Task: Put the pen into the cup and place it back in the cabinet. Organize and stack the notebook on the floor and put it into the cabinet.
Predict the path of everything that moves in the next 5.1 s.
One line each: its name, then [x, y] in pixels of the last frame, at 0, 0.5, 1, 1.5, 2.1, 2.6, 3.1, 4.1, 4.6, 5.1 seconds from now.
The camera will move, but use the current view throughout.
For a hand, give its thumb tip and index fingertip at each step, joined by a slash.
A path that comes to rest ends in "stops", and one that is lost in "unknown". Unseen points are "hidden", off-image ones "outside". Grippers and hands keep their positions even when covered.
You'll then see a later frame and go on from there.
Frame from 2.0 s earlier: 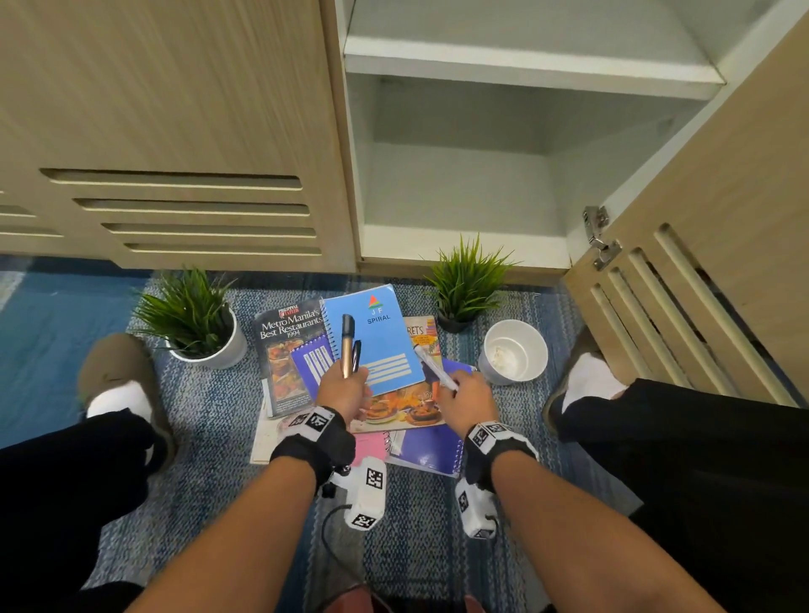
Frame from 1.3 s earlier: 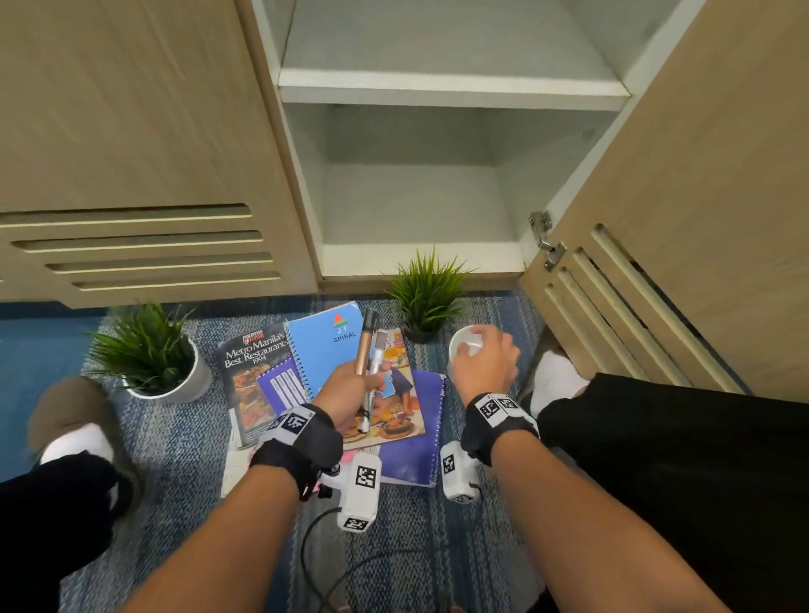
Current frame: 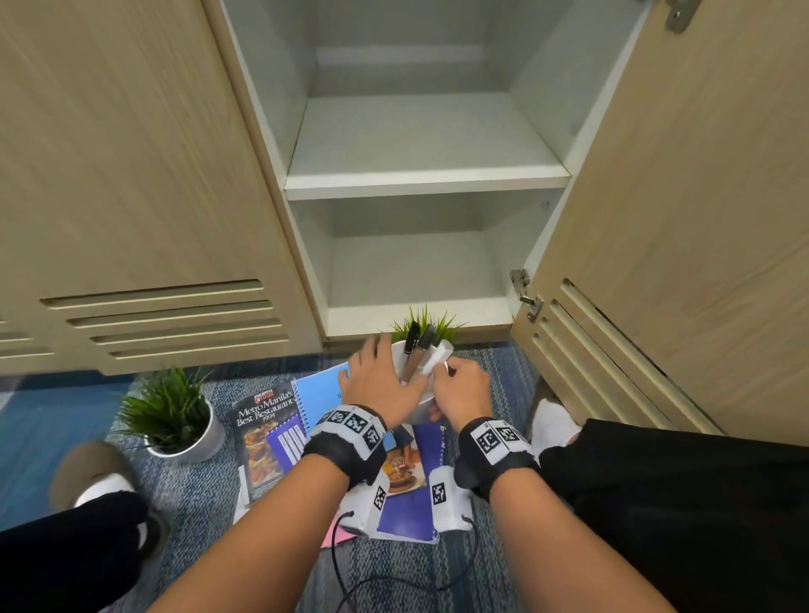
white plastic cup: [415, 375] [397, 358] [430, 267] hidden hidden hidden hidden [475, 77] hidden hidden
brown and black pens: [416, 350] [396, 330] [438, 238] hidden hidden hidden hidden [501, 40] hidden hidden
white pen: [435, 359] [410, 335] [455, 250] hidden hidden hidden hidden [511, 40] hidden hidden
light blue spiral notebook: [321, 396] [321, 396] [321, 396] [321, 396] [321, 396] [321, 396] [321, 396] [321, 396] [327, 409] [364, 446]
purple spiral notebook: [288, 444] [288, 444] [288, 444] [288, 444] [288, 444] [288, 444] [288, 444] [288, 444] [288, 444] [308, 465]
left hand: [428, 373]/[392, 338] [407, 379]/[377, 322] [391, 341]/[357, 286] unknown
right hand: [438, 368]/[429, 385] [424, 364]/[426, 312] [435, 305]/[455, 284] unknown

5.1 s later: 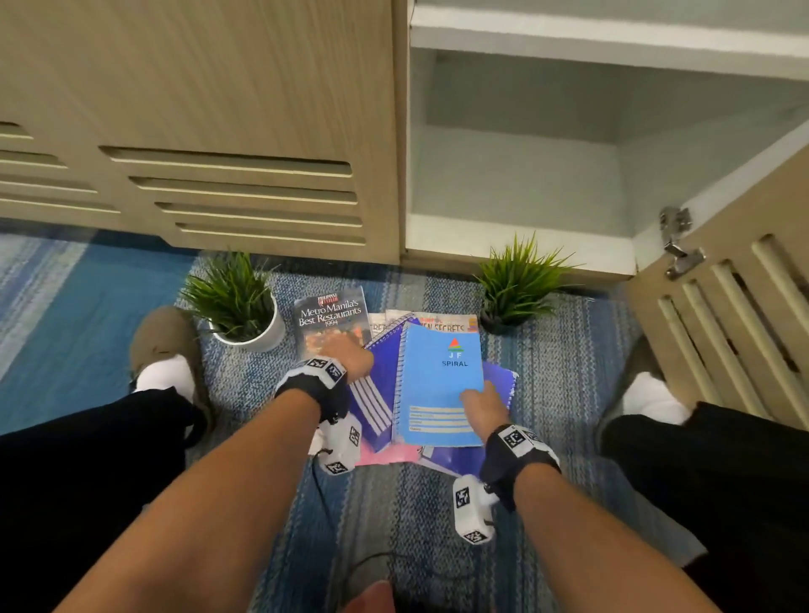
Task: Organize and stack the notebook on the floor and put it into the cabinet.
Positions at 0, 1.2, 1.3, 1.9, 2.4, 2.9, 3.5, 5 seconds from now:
light blue spiral notebook: [441, 386] [326, 334] [329, 336] [320, 330] [316, 345] [320, 353] [334, 382] [271, 356]
purple spiral notebook: [375, 389] [272, 313] [276, 314] [261, 313] [343, 407] [340, 418] hidden hidden
pink spiral notebook: [386, 452] [386, 452] [386, 452] [386, 452] [359, 446] [406, 406] [377, 386] [287, 311]
dark blue spiral notebook: [470, 449] [470, 449] [470, 449] [470, 449] [470, 449] [470, 449] [470, 449] [456, 433]
Kitchen Secrets cookbook: [436, 324] [431, 381] [432, 385] [527, 429] [525, 457] stops
left hand: [360, 362]/[357, 358] [314, 356]/[298, 333] [317, 356]/[301, 334] [307, 355]/[289, 334] [299, 368]/[292, 343] [283, 365]/[284, 347] [355, 360]/[363, 368] [258, 298]/[256, 301]
right hand: [459, 402]/[467, 390] [445, 411]/[460, 409] [449, 414]/[459, 412] [460, 411]/[456, 399] [387, 420]/[398, 424] [432, 368]/[426, 373] [356, 393]/[360, 368] [434, 440]/[420, 431]

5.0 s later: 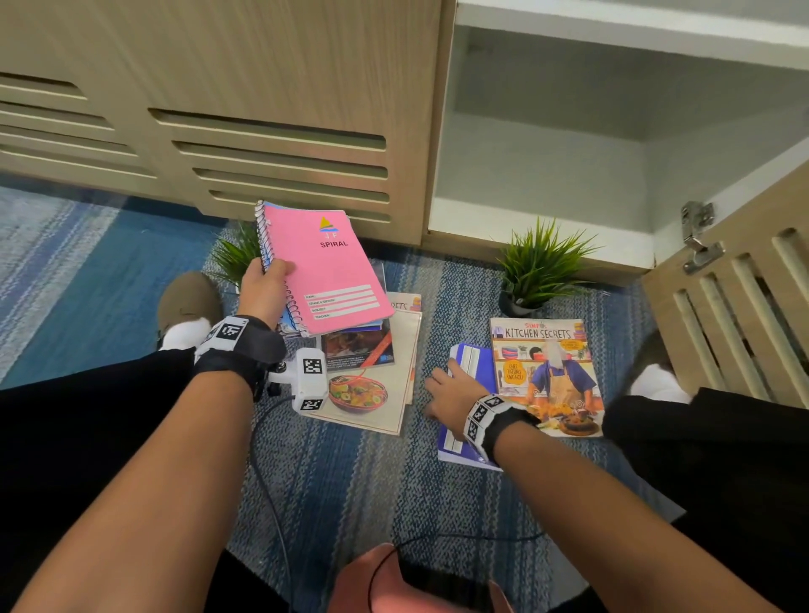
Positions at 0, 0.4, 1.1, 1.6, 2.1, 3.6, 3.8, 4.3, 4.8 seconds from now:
light blue spiral notebook: [293, 324] [297, 321] hidden hidden [436, 359] hidden hidden hidden hidden
pink spiral notebook: [324, 268] [323, 268] [365, 295] [363, 323] [355, 288] hidden hidden hidden hidden
dark blue spiral notebook: [468, 404] [451, 373] [423, 270] [381, 278] [434, 279] [473, 302] [475, 322] [501, 312] [475, 329]
left hand: [288, 263]/[285, 267] [291, 260]/[287, 264] [353, 276]/[351, 274] [359, 269]/[371, 284] [367, 281]/[384, 282] [431, 331]/[436, 288] [442, 348]/[445, 301] [470, 339]/[464, 309] [455, 351]/[446, 319]
right hand: [444, 414]/[430, 406] [449, 351]/[440, 333] [420, 216]/[427, 205] [349, 261]/[353, 274] [454, 279]/[456, 263] [482, 327]/[497, 292] [484, 345]/[496, 314] [503, 338]/[517, 309] [476, 365]/[483, 346]

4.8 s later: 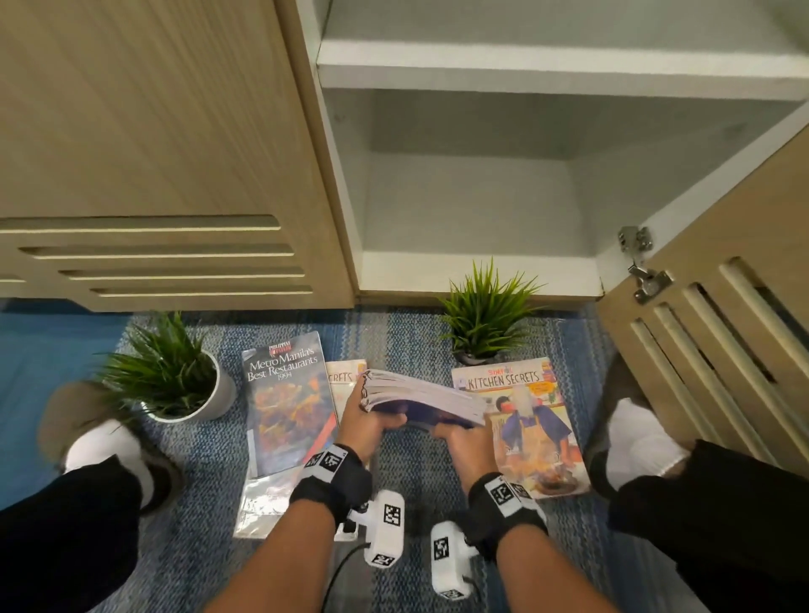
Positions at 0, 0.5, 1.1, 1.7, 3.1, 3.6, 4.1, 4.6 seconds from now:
dark blue spiral notebook: [423, 408] [418, 398] [416, 358] [419, 259] outside [471, 43] [457, 40] [509, 40]
left hand: [409, 427]/[395, 387] [399, 411]/[376, 383] [392, 393]/[382, 341] [388, 304]/[377, 249] outside outside [451, 57]/outside [559, 47]/outside
right hand: [436, 435]/[441, 409] [423, 416]/[432, 404] [434, 403]/[432, 375] [473, 285]/[483, 248] outside outside outside [624, 18]/outside

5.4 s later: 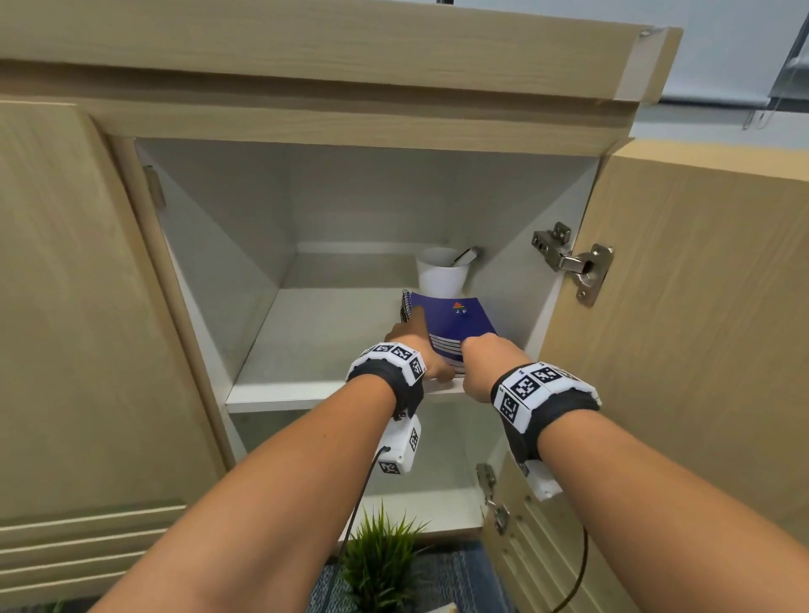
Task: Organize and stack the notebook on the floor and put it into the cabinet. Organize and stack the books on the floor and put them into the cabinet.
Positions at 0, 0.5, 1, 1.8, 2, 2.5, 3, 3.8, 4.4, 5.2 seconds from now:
Kitchen Secrets cookbook: hidden outside outside outside outside outside outside outside outside [243, 590]
left hand: [457, 377]/[434, 329] [311, 445]/[316, 440] outside outside outside outside outside outside outside outside
right hand: [475, 374]/[471, 358] [335, 459]/[306, 448] outside outside outside outside outside outside outside outside

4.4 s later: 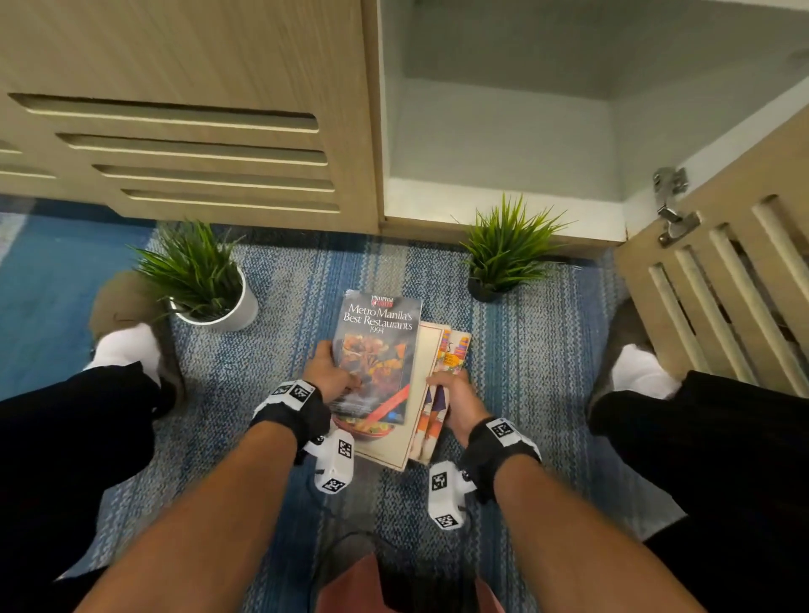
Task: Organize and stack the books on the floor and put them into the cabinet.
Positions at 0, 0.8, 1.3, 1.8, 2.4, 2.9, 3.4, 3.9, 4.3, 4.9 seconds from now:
Kitchen Secrets cookbook: [446, 386] [379, 228] [376, 263] [376, 266] [370, 261] [375, 262] [355, 266] [378, 270] [377, 262] [378, 257]
Kitchen Secrets cookbook: [434, 373] [380, 238] [377, 275] [377, 276] [372, 272] [376, 273] [361, 277] [380, 283] [379, 275] [379, 269]
Metro Manila's Best Restaurants book: [373, 356] [349, 298] [385, 312] [386, 311] [380, 308] [383, 307] [372, 308] [386, 309] [386, 297] [378, 289]
cream cookbook with bowl picture: [394, 423] [410, 293] [372, 279] [371, 271] [365, 269] [560, 22] [321, 229] [367, 244] [370, 233] [368, 223]
left hand: [363, 383]/[342, 356] [342, 330]/[336, 296] [354, 326]/[337, 271] [351, 330]/[338, 287] [355, 328]/[346, 293] [358, 321]/[340, 291] [364, 323]/[341, 289] [363, 323]/[348, 301] [360, 308]/[351, 288] [360, 303]/[356, 289]
right hand: [423, 385]/[430, 372] [397, 334]/[409, 277] [407, 319]/[418, 270] [397, 320]/[410, 281] [413, 285]/[410, 276] outside [392, 231]/[381, 238] [423, 317]/[420, 265] [409, 300]/[420, 254] [384, 295]/[403, 267]

